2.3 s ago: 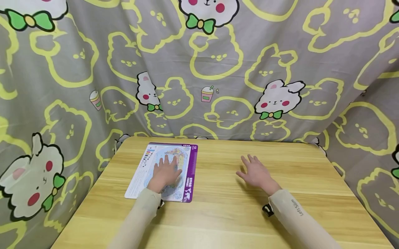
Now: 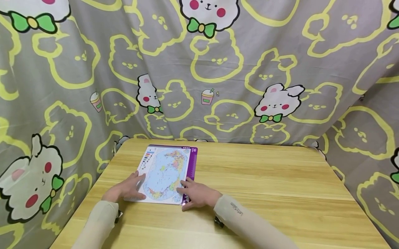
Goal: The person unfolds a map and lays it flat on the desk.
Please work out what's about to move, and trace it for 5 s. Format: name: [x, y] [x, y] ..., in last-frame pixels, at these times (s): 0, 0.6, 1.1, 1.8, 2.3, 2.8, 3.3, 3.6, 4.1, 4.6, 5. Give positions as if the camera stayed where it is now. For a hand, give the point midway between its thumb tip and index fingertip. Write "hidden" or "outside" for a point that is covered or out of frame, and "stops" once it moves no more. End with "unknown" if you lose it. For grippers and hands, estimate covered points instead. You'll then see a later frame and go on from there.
world map sheet with purple border: [165, 173] [164, 173] [166, 174] [173, 174] [179, 175] [185, 175] [190, 176] [193, 176] [199, 176] [206, 176] [209, 175]
right hand: [178, 201] [177, 199] [178, 199] [185, 200] [191, 202] [198, 202] [203, 203] [206, 203] [214, 203] [222, 203] [226, 202]

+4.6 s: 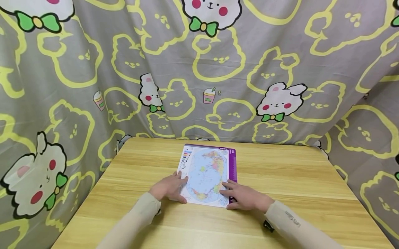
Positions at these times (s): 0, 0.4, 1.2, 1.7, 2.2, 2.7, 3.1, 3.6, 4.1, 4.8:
world map sheet with purple border: [208, 174] [211, 174] [216, 174] stops
left hand: [187, 192] [191, 192] [196, 193] [195, 192] [193, 192] [194, 194] [195, 195] [197, 199] [201, 202] [204, 205]

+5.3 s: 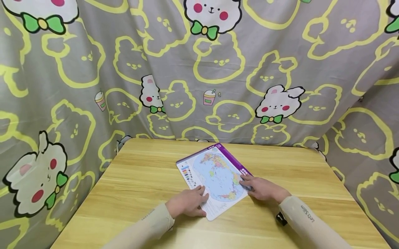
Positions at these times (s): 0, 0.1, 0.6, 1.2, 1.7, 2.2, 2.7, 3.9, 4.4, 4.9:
left hand: [208, 208] [209, 208] [211, 207] [213, 207] [214, 208] [214, 208] [215, 206] [200, 190] [186, 180] [185, 182]
right hand: [245, 188] [245, 188] [246, 185] [246, 181] [246, 180] [246, 180] [247, 178] [244, 185] [237, 204] [232, 215]

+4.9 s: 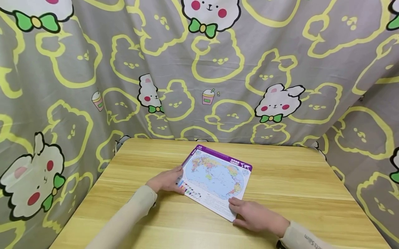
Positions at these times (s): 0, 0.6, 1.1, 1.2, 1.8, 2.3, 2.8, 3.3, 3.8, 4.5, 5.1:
right hand: [231, 216] [229, 218] [234, 216] [234, 213] [236, 209] [239, 207] [241, 203] [243, 199] [245, 196] [246, 191] [247, 188]

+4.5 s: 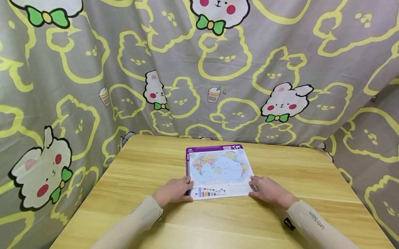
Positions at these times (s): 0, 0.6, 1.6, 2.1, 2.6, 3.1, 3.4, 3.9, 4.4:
left hand: [193, 194] [197, 198] [202, 203] [206, 207] [207, 209] [208, 210] [206, 201] [195, 178] [190, 170]
right hand: [251, 191] [252, 187] [256, 183] [259, 181] [262, 183] [261, 182] [256, 185] [243, 200] [231, 214]

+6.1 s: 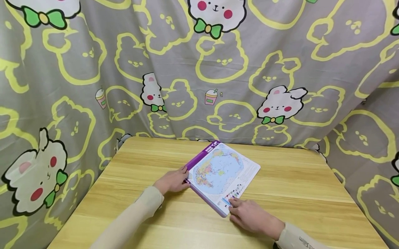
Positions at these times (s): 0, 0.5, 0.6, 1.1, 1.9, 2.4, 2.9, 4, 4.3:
left hand: [189, 180] [188, 185] [188, 186] [187, 188] [187, 191] [188, 193] stops
right hand: [232, 218] [235, 221] [236, 220] [236, 219] [241, 219] [244, 216] [246, 213] [249, 202] [248, 199]

